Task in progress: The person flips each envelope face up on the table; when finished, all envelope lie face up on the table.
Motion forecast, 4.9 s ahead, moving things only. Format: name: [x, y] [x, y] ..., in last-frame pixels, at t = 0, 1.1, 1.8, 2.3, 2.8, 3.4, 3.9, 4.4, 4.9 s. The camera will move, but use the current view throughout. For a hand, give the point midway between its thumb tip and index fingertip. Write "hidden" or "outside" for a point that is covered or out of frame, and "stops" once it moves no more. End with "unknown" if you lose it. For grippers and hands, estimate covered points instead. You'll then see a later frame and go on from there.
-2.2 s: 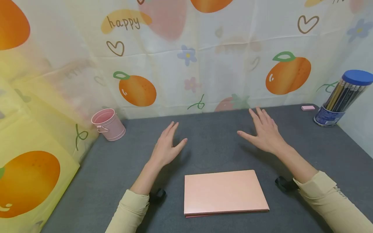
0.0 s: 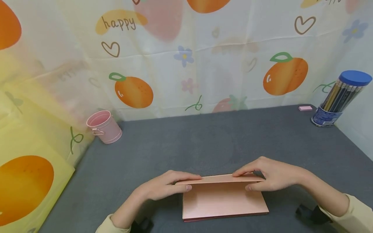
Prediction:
pink envelope: [219, 179] [217, 163] [202, 149] [181, 140] [163, 136] [154, 135] stops
left hand: [193, 182] [180, 171] [168, 154] [149, 143] [133, 139] [126, 140] stops
right hand: [235, 181] [243, 167] [227, 151] [201, 139] [184, 134] [174, 132] stops

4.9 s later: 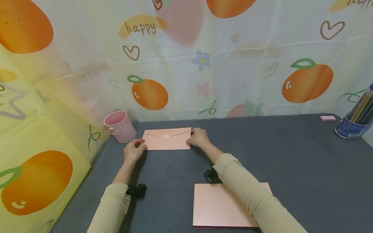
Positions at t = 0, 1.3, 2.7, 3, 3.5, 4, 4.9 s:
pink envelope: [231, 205] [231, 205] [231, 205] [235, 202] [236, 196] [236, 185] [235, 182]
left hand: [141, 142] [196, 163] [212, 208] [212, 206] [211, 200] [205, 189] [200, 179]
right hand: [187, 137] [213, 158] [245, 204] [245, 203] [249, 198] [253, 187] [256, 176]

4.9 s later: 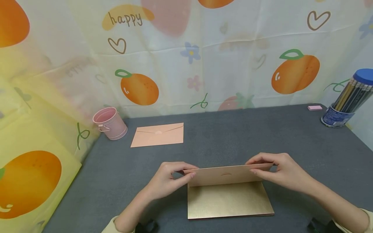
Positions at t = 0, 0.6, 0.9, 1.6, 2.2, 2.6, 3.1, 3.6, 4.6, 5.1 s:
pink envelope: [226, 175] [225, 172] [225, 169] [220, 140] [216, 132] stops
left hand: [192, 173] [185, 180] [187, 176] [185, 141] [184, 134] [183, 132] [186, 133] [187, 134] [206, 175] [205, 196]
right hand: [246, 167] [253, 172] [253, 172] [243, 142] [236, 131] [236, 129] [235, 128] [237, 128] [235, 163] [239, 189]

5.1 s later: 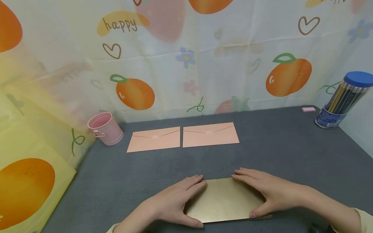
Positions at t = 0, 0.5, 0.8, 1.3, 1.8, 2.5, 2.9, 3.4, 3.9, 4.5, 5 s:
gold envelope: [224, 199] [224, 199] [225, 199] [225, 198] [224, 189] [220, 171] [219, 167] [221, 170] [223, 177] [227, 169] [240, 141]
left hand: [202, 200] [199, 201] [199, 201] [197, 201] [195, 194] [188, 174] [187, 170] [185, 176] [187, 183] [190, 176] [206, 144]
right hand: [236, 192] [239, 195] [239, 195] [240, 194] [241, 189] [238, 172] [238, 166] [242, 171] [244, 177] [251, 172] [263, 143]

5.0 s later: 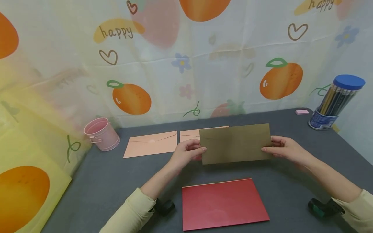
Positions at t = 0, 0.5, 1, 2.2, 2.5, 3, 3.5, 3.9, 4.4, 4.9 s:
gold envelope: [236, 144] [249, 135] [259, 132] [262, 132] stops
red envelope: [222, 204] [222, 204] [222, 204] [222, 204] [222, 204] [222, 204] [222, 204] [222, 204] [223, 205] [222, 195]
left hand: [202, 147] [216, 137] [228, 134] [231, 127] [228, 139] [209, 181] [200, 205] [197, 210] [197, 211] [190, 199]
right hand: [258, 145] [272, 132] [281, 129] [284, 130] [277, 130] [244, 157] [232, 192] [235, 203] [236, 201] [238, 192]

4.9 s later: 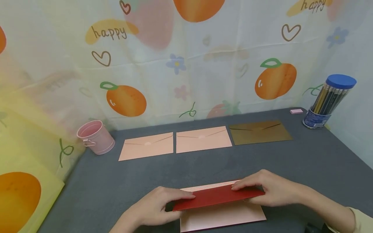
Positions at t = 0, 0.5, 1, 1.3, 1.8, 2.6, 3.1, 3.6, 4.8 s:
red envelope: [219, 197] [217, 188] [216, 191] [211, 186] [187, 174] [147, 172] [140, 173] stops
left hand: [186, 201] [181, 191] [180, 195] [175, 190] [151, 172] [115, 169] [111, 171] [112, 173] [115, 172]
right hand: [235, 193] [237, 184] [237, 188] [232, 183] [208, 165] [170, 163] [163, 162] [163, 163] [167, 161]

